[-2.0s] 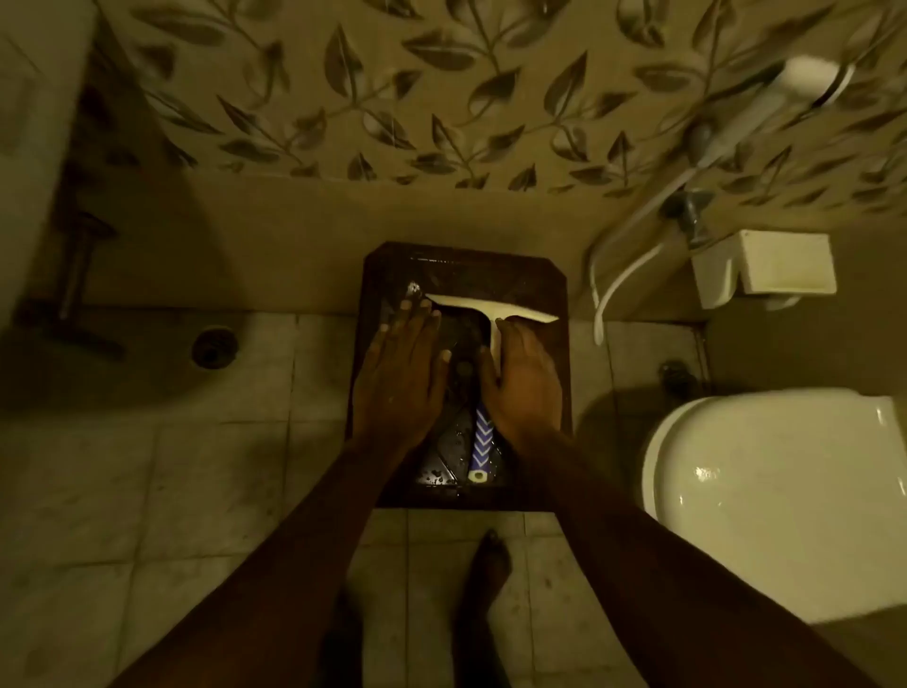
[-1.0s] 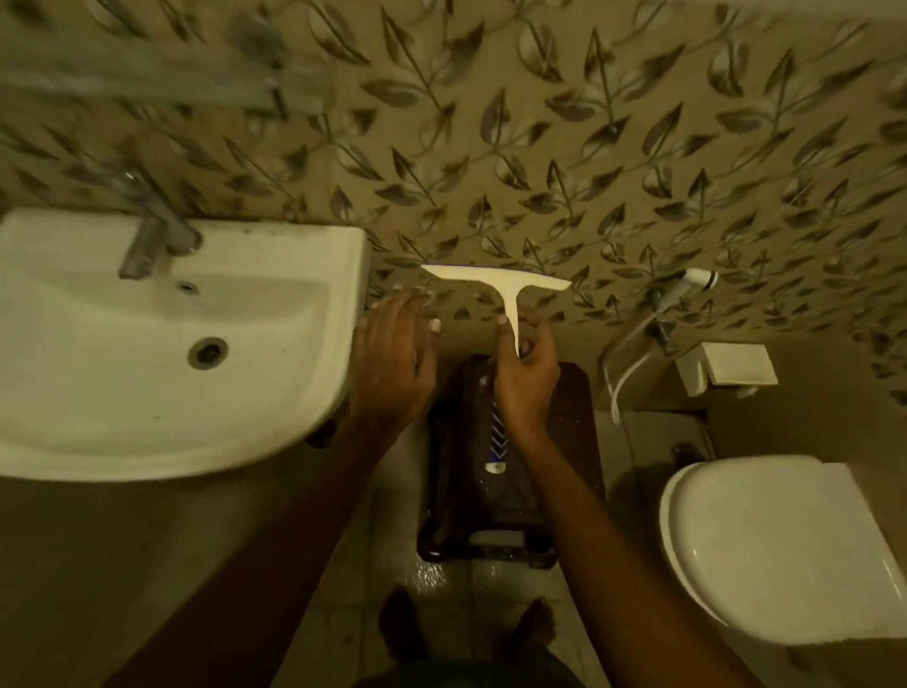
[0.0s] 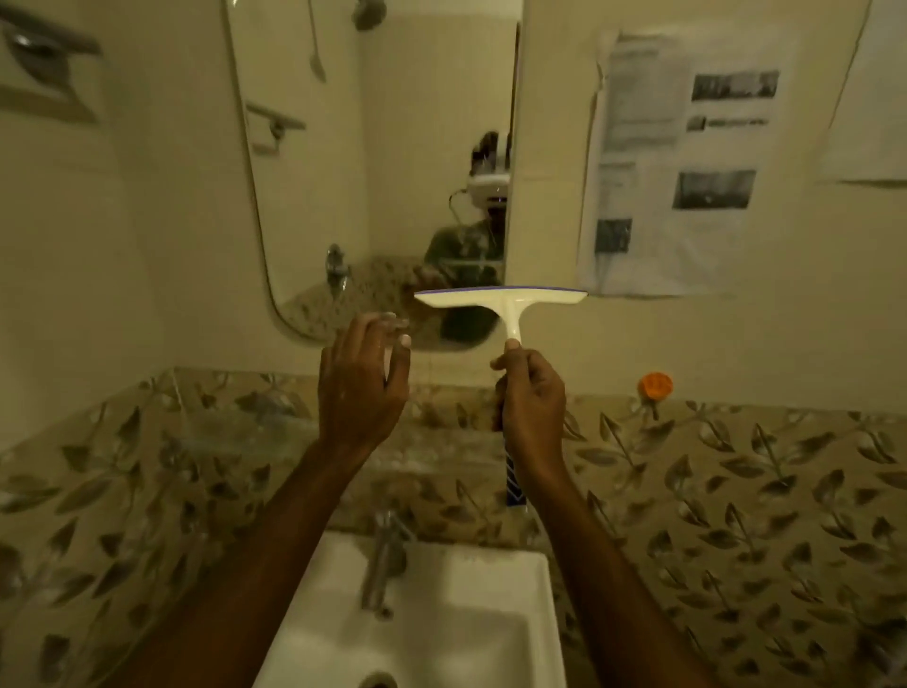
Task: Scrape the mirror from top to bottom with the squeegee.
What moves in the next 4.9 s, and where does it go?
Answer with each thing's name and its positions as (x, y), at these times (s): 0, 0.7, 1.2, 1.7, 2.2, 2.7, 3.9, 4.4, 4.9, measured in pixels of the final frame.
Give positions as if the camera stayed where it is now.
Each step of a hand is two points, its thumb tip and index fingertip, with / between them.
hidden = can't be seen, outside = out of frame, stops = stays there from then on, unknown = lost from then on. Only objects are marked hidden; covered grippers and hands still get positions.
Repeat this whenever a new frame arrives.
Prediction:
white squeegee with blue striped handle: (513, 340) (478, 73) outside (472, 101) (498, 15) outside (501, 21) (480, 134) (470, 139)
left hand: (402, 340)/(400, 325) (288, 88)/(256, 58) (226, 45)/(236, 68) (222, 52)/(245, 97) (221, 60)/(249, 111) (226, 63)/(244, 108) (230, 104)/(250, 151) stops
right hand: (516, 343)/(493, 370) (484, 58)/(469, 80) outside (466, 81)/(460, 117) outside outside outside (463, 113)/(484, 80) (451, 138)/(478, 89)

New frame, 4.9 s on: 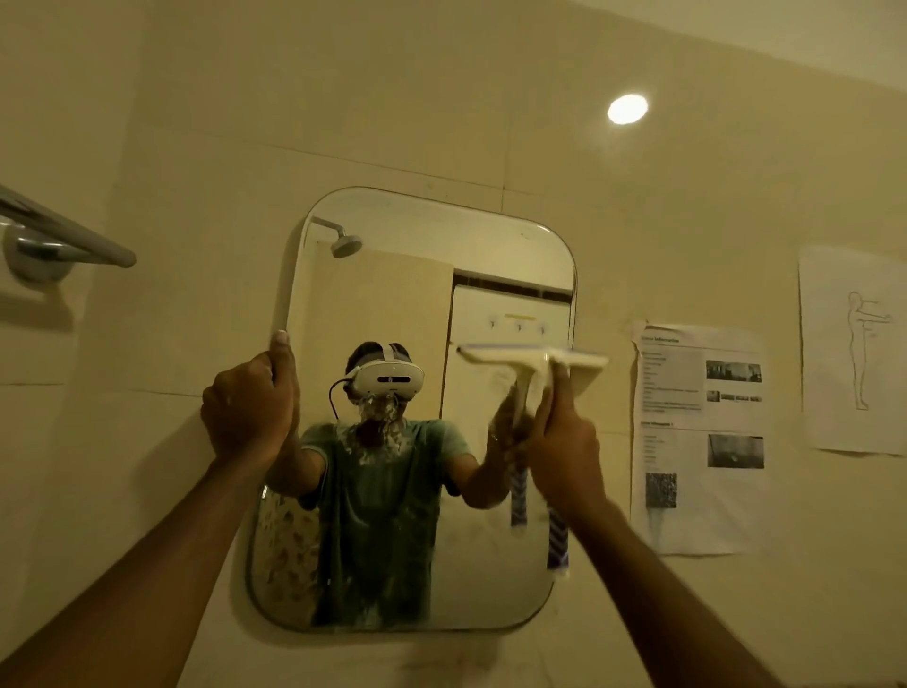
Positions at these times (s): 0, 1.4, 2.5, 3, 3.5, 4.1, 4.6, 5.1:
white squeegee with blue striped handle: (557, 400) (544, 510) (541, 591) (544, 611) (550, 545) (547, 577) outside (545, 483)
left hand: (280, 333)/(278, 374) (272, 361)/(278, 415) (256, 423)/(263, 466) (256, 434)/(261, 479) (250, 470)/(255, 495) (244, 487)/(248, 504) (244, 481)/(246, 512) (266, 344)/(271, 379)
right hand: (534, 395)/(555, 353) (536, 491)/(541, 457) (530, 587)/(544, 540) (533, 602)/(547, 553) (543, 530)/(554, 493) (538, 559)/(549, 520) (524, 686)/(535, 634) (544, 465)/(551, 432)

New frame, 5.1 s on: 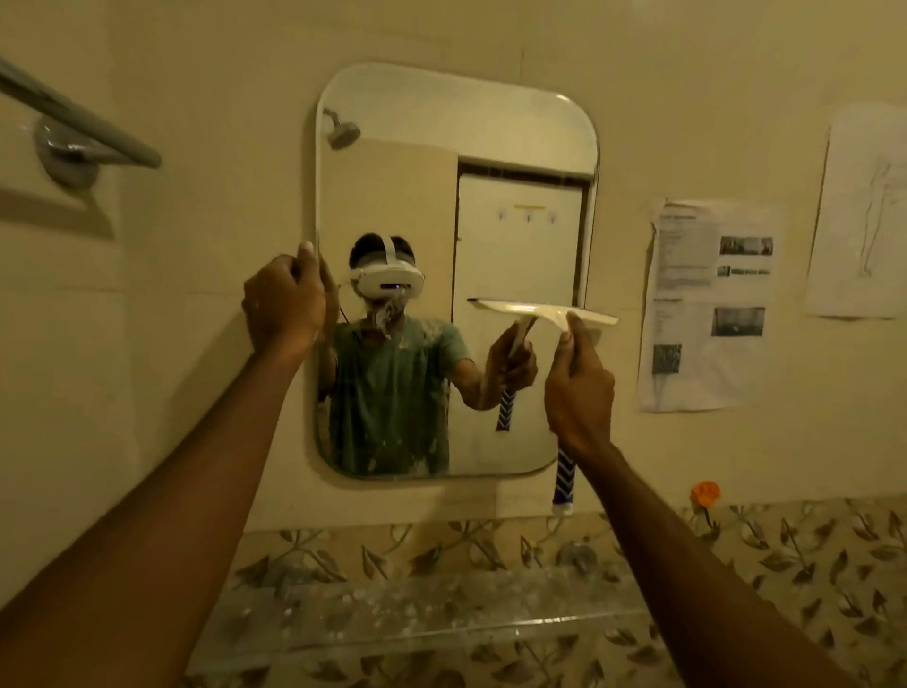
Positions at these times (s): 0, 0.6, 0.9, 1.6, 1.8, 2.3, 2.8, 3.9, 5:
white squeegee with blue striped handle: (567, 353) (571, 162) (546, 142) (520, 210) (533, 197) (517, 250) (515, 250) (524, 309) (507, 459)
left hand: (303, 239)/(310, 275) (298, 176)/(316, 216) (297, 182)/(316, 221) (297, 184)/(313, 217) (298, 183)/(315, 218) (297, 180)/(314, 218) (300, 199)/(314, 238) (307, 280)/(314, 314) (307, 330)/(314, 355)
right hand: (567, 337)/(572, 309) (562, 127)/(568, 104) (545, 102)/(554, 81) (506, 204)/(531, 169) (518, 175)/(531, 146) (500, 242)/(520, 206) (504, 235)/(522, 203) (518, 292)/(529, 264) (494, 453)/(510, 414)

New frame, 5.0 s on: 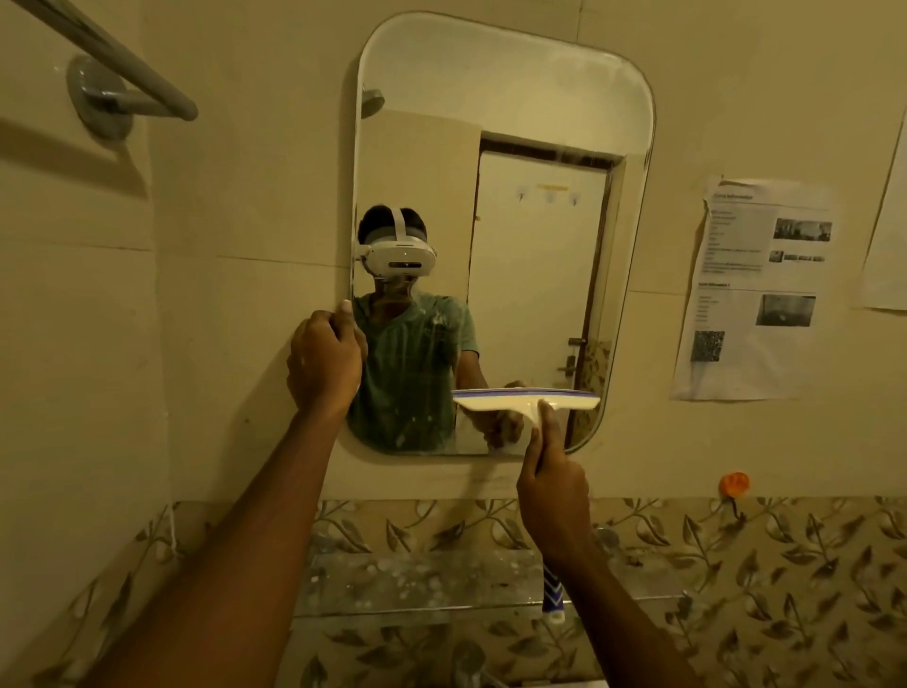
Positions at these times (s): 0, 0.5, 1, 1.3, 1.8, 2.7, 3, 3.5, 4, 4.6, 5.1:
white squeegee with blue striped handle: (541, 443) (541, 443) (539, 501) (558, 466) (531, 267) (481, 263) (519, 154) (495, 315) (481, 335) (487, 375) (491, 383)
left hand: (341, 301)/(346, 327) (345, 319)/(347, 344) (341, 320)/(335, 338) (344, 325)/(341, 345) (329, 144)/(349, 201) (331, 87)/(352, 156) (331, 89)/(351, 157) (341, 153)/(354, 191) (347, 202)/(348, 224) (345, 251)/(348, 280) (339, 299)/(349, 318)
right hand: (529, 435)/(546, 397) (534, 438)/(553, 401) (528, 497)/(545, 454) (554, 457)/(570, 419) (532, 245)/(539, 220) (459, 256)/(491, 218) (509, 111)/(523, 81) (486, 298)/(501, 265) (468, 334)/(493, 293) (480, 370)/(501, 332) (483, 369)/(500, 335)

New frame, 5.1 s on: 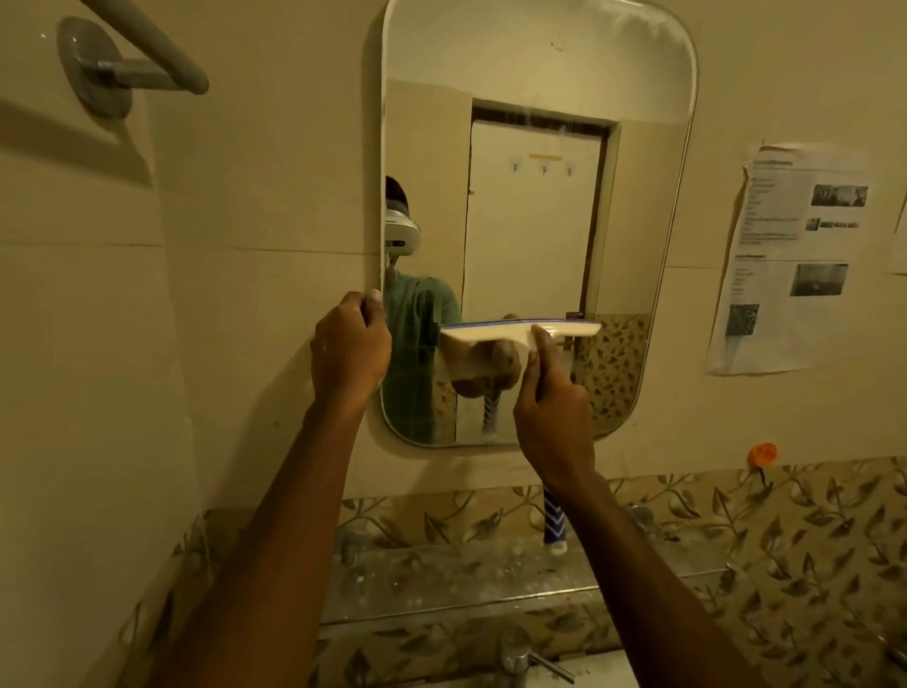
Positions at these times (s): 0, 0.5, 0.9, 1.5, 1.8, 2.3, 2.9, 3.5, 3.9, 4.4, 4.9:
white squeegee with blue striped handle: (537, 372) (528, 467) (527, 466) (534, 396) (538, 255) (514, 61) (486, 205) (477, 327) (478, 330) (474, 342) (478, 441)
left hand: (370, 290)/(378, 309) (368, 318)/(377, 337) (367, 319)/(376, 338) (360, 259)/(369, 293) (348, 86)/(387, 143) (328, 48)/(387, 122) (293, 19)/(385, 123) (375, 103)/(392, 122) (379, 151)/(382, 161) (381, 209)/(381, 251) (381, 263)/(380, 273)
right hand: (530, 358)/(543, 320) (521, 457)/(533, 418) (520, 455)/(533, 415) (532, 382)/(540, 343) (538, 224)/(541, 193) outside (472, 169)/(486, 136) (456, 314)/(471, 272) (455, 325)/(476, 277) (456, 334)/(475, 285) (459, 443)/(473, 385)

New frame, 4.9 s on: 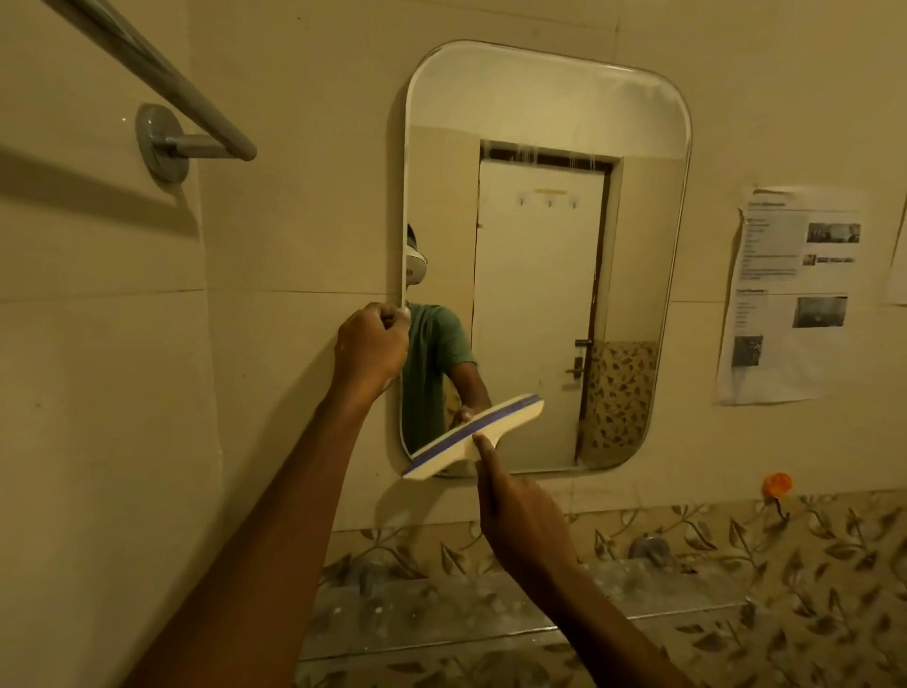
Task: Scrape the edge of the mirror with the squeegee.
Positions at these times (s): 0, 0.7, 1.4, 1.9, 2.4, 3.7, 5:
white squeegee with blue striped handle: (495, 471) (545, 476) (563, 472) (503, 474) (518, 479) (631, 480) (662, 477)
left hand: (402, 302)/(400, 311) (394, 339)/(405, 356) (383, 389)/(407, 409) (376, 388)/(401, 403) (373, 383)/(411, 405) (383, 386)/(397, 398) (377, 384)/(404, 408)
right hand: (476, 473)/(489, 416) (521, 496)/(510, 440) (537, 468)/(576, 496) (471, 469)/(510, 488) (492, 475)/(519, 491) (626, 472)/(631, 493) (644, 459)/(665, 489)

